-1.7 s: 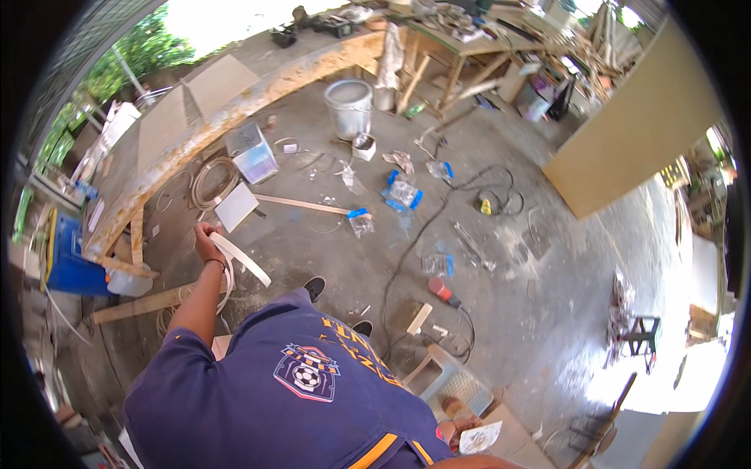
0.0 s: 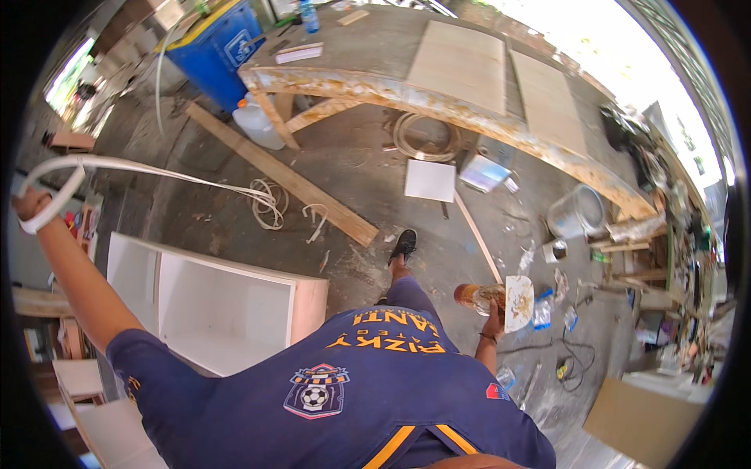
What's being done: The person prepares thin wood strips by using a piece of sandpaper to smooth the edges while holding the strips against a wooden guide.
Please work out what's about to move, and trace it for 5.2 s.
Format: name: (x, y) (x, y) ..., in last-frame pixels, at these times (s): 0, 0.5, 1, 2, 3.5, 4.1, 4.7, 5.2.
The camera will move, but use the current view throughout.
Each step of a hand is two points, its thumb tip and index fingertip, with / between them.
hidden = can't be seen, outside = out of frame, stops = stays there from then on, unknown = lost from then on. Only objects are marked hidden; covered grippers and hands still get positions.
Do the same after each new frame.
long cream edge banding strip: (123, 165) (158, 70) (178, 85) (231, 72) (272, 107) (263, 67) (277, 42) (278, 45)
crusty plastic glue bottle: (481, 298) (482, 171) (421, 38) (389, 12) stops
flat glue-stained scraper: (519, 304) (519, 149) outside outside stops
white wooden channel guide: (299, 53) (299, 53) (299, 53) (299, 53) (292, 61) (296, 27) (321, 7) (320, 4)
dark and tan sandpaper piece: (278, 47) (278, 47) (278, 47) (278, 47) (303, 62) (323, 19) (349, 8) (334, 4)
right hand: (490, 301)/(501, 295) (498, 176)/(519, 162) (439, 25)/(449, 20) (352, 45)/(367, 32) (312, 69)/(318, 68) (335, 31)/(333, 23) (358, 28)/(359, 22) (343, 15)/(349, 16)

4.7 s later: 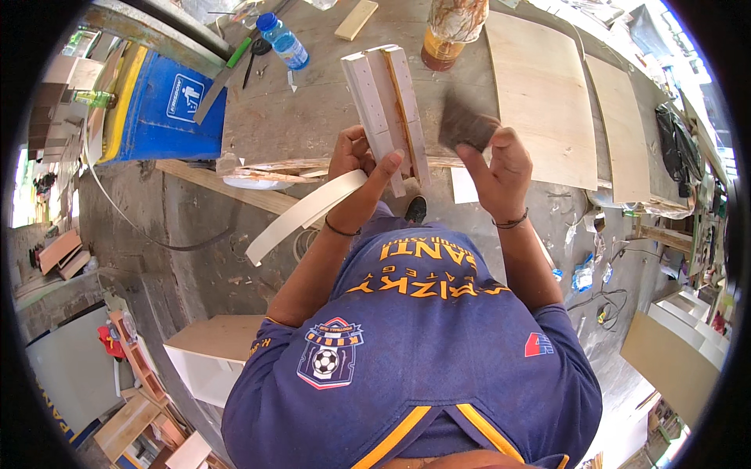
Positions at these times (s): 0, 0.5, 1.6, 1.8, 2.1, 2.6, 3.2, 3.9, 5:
long cream edge banding strip: (311, 209) (317, 212) (360, 236) (362, 235) (365, 238) (367, 237) (366, 258) (220, 192) (364, 141)
white wooden channel guide: (386, 115) (377, 100) (402, 100) (404, 102) (410, 105) (413, 103) (424, 138) (429, 120) (436, 118)
dark and tan sandpaper piece: (466, 124) (435, 122) (441, 154) (442, 157) (445, 160) (448, 153) (461, 186) (435, 113) (409, 133)
left hand: (398, 154)/(375, 129) (397, 146)/(372, 122) (421, 162)/(386, 131) (421, 166)/(384, 134) (427, 168)/(387, 136) (433, 165)/(400, 132) (419, 163)/(413, 141) (269, 121)/(253, 112) (305, 175)/(310, 167)
right hand: (470, 149)/(476, 144) (451, 140)/(451, 123) (450, 148)/(460, 134) (451, 150)/(464, 136) (455, 155)/(465, 140) (464, 152)/(481, 108) (470, 213)/(442, 137) (438, 118)/(449, 88) (397, 67)/(385, 76)

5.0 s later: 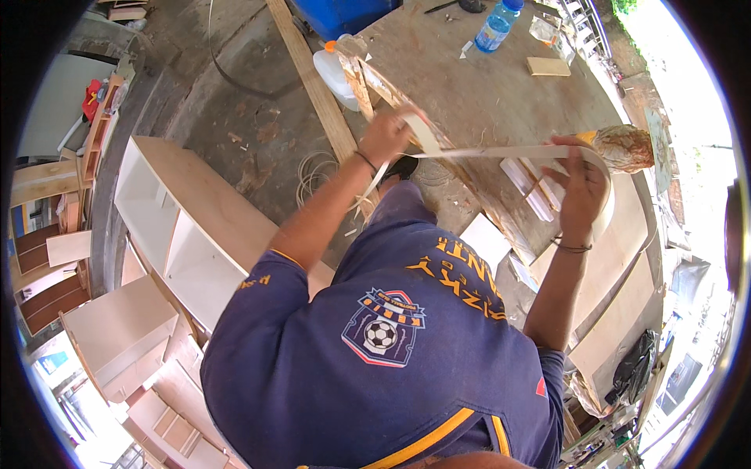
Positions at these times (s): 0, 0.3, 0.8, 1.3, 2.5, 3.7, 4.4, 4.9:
long cream edge banding strip: (493, 152) (514, 179) (520, 194) (572, 216) (458, 212) (441, 179) (446, 175) (446, 160)
white wooden channel guide: (532, 185) (532, 185) (532, 185) (532, 185) (556, 203) (575, 144) (582, 148) (604, 174)
dark and tan sandpaper piece: (534, 185) hidden hidden hidden (557, 193) (563, 151) (571, 148) (561, 168)
left hand: (415, 122)/(422, 121) (191, 84)/(187, 79) (148, 97)/(139, 83) (523, 206)/(534, 194) (542, 194)/(537, 200) (547, 158)/(554, 153) (562, 155)/(561, 148) (552, 171)/(565, 169)
right hand: (577, 145)/(560, 137) (631, 195)/(623, 178) (627, 222)/(621, 203) (555, 211)/(543, 198) (520, 227)/(511, 214) (514, 170)/(495, 167) (504, 166)/(489, 165) (505, 176)/(500, 172)

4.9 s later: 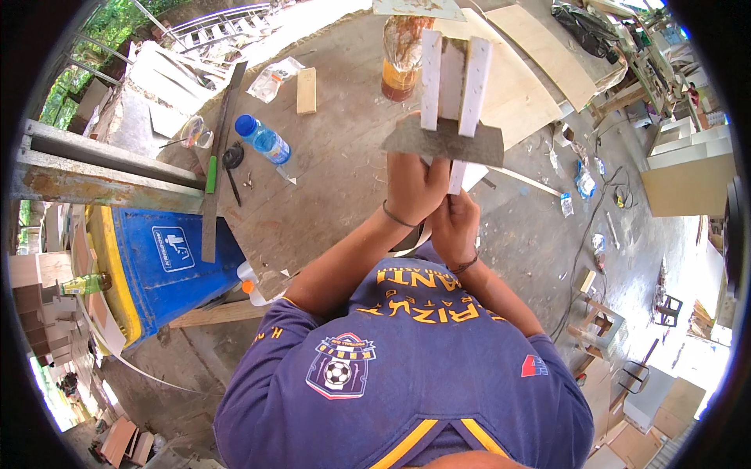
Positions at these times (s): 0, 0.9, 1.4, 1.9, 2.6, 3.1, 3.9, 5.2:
long cream edge banding strip: (417, 244) hidden hidden (405, 244) hidden hidden hidden (407, 217)
white wooden channel guide: (453, 94) (475, 138) (465, 130) (444, 109) (429, 102) (457, 109) (458, 111) (412, 139)
dark and tan sandpaper piece: (445, 142) (443, 195) (439, 195) (428, 179) (409, 185) (426, 192) (429, 182) (417, 127)
left hand: (445, 150)/(443, 133) (454, 201)/(425, 147) (454, 189)/(417, 142) (434, 174)/(416, 143) (420, 176)/(401, 145) (443, 188)/(420, 148) (441, 178)/(419, 143) (407, 116)/(421, 136)
right hand: (439, 191)/(432, 194) (453, 204)/(433, 219) (445, 206)/(422, 230) (438, 218)/(424, 225) (398, 223)/(394, 224) (406, 226)/(397, 211) (441, 221)/(461, 136) (431, 120)/(404, 129)

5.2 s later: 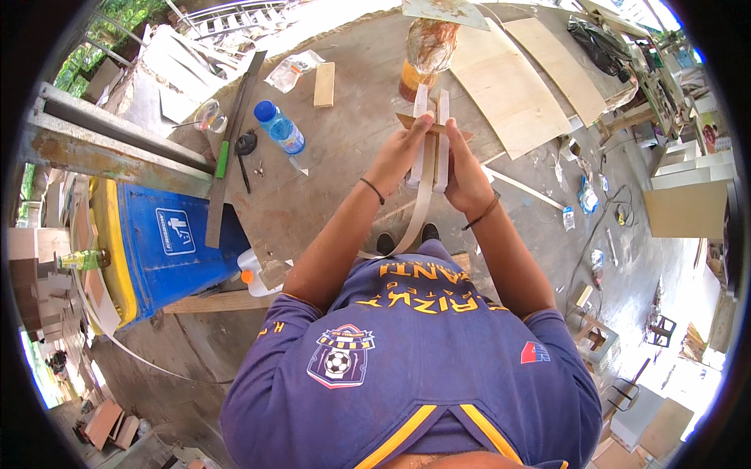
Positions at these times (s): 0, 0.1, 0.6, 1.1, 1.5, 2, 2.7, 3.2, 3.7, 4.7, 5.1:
long cream edge banding strip: (419, 215) (420, 211) (432, 202) (436, 190) (454, 202) (472, 214) (478, 204) (450, 213) (462, 261) (453, 250) (437, 268)
flat glue-stained scraper: (445, 12) (445, 12) (445, 12) (445, 12) (445, 12) (445, 12) (445, 12) (445, 12) (431, 9) (449, 1) outside
white wooden channel guide: (429, 138) (430, 140) (434, 145) (450, 141) (475, 153) (481, 160) (489, 152) (450, 157) (436, 171) (423, 179) (411, 190)
dark and tan sandpaper piece: (435, 128) (435, 128) (438, 127) (459, 122) (483, 139) (489, 144) (496, 142) (447, 152) (452, 228) (436, 221) (421, 216)
left hand: (428, 115)/(438, 137) (426, 114)/(435, 139) (430, 116)/(437, 139) (451, 108)/(455, 127) (478, 123)/(479, 143) (488, 134)/(486, 154) (492, 131)/(492, 149) (438, 144)/(454, 147) (460, 249)/(423, 168) (450, 236)/(411, 172) (436, 230)/(400, 182)
right hand: (450, 122)/(422, 128) (448, 122)/(422, 129) (450, 117)/(422, 128) (476, 144)/(469, 144) (498, 159)/(490, 149) (503, 161)/(498, 156) (508, 157)/(504, 153) (503, 86)/(495, 64) (468, 15)/(453, 3) outside outside

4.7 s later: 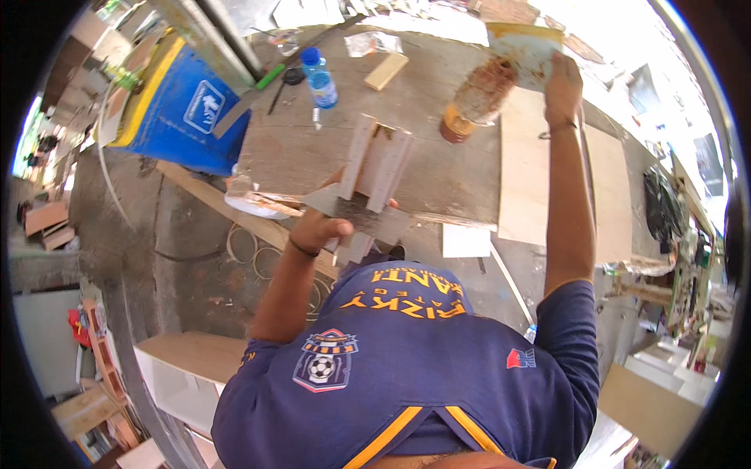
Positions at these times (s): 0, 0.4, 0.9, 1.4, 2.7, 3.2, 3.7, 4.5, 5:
long cream edge banding strip: (356, 250) (338, 259) (316, 265) (319, 266) (322, 215) (323, 215) (329, 224) (328, 219) (337, 216)
crusty plastic glue bottle: (478, 98) (478, 98) (478, 98) (478, 98) (389, 125) (379, 161) (376, 169) (371, 170) (387, 164)
flat glue-stained scraper: (524, 54) (554, 46) (433, 57) (401, 107) (389, 103) stops
white wooden channel guide: (372, 174) (361, 178) (308, 191) (302, 197) (318, 150) (327, 148) (339, 150) (332, 150) (343, 146)
dark and tan sandpaper piece: (358, 215) (354, 206) (316, 202) (303, 194) (324, 141) (331, 139) (341, 149) (337, 149) (347, 144)
left hand: (351, 230)/(375, 166) (352, 221)/(363, 170) (306, 204)/(316, 175) (281, 193)/(315, 189) (304, 128)/(339, 146) (305, 124)/(344, 136) (322, 133)/(350, 145) (315, 136)/(345, 143) (329, 128)/(352, 142)
right hand: (558, 56)/(552, 58) (559, 73)/(573, 67) (479, 68)/(476, 63) (435, 114)/(433, 112) (402, 161)/(398, 95) (390, 184)/(375, 128) (393, 191)/(375, 140) (396, 193)/(378, 142) (409, 184)/(389, 136)

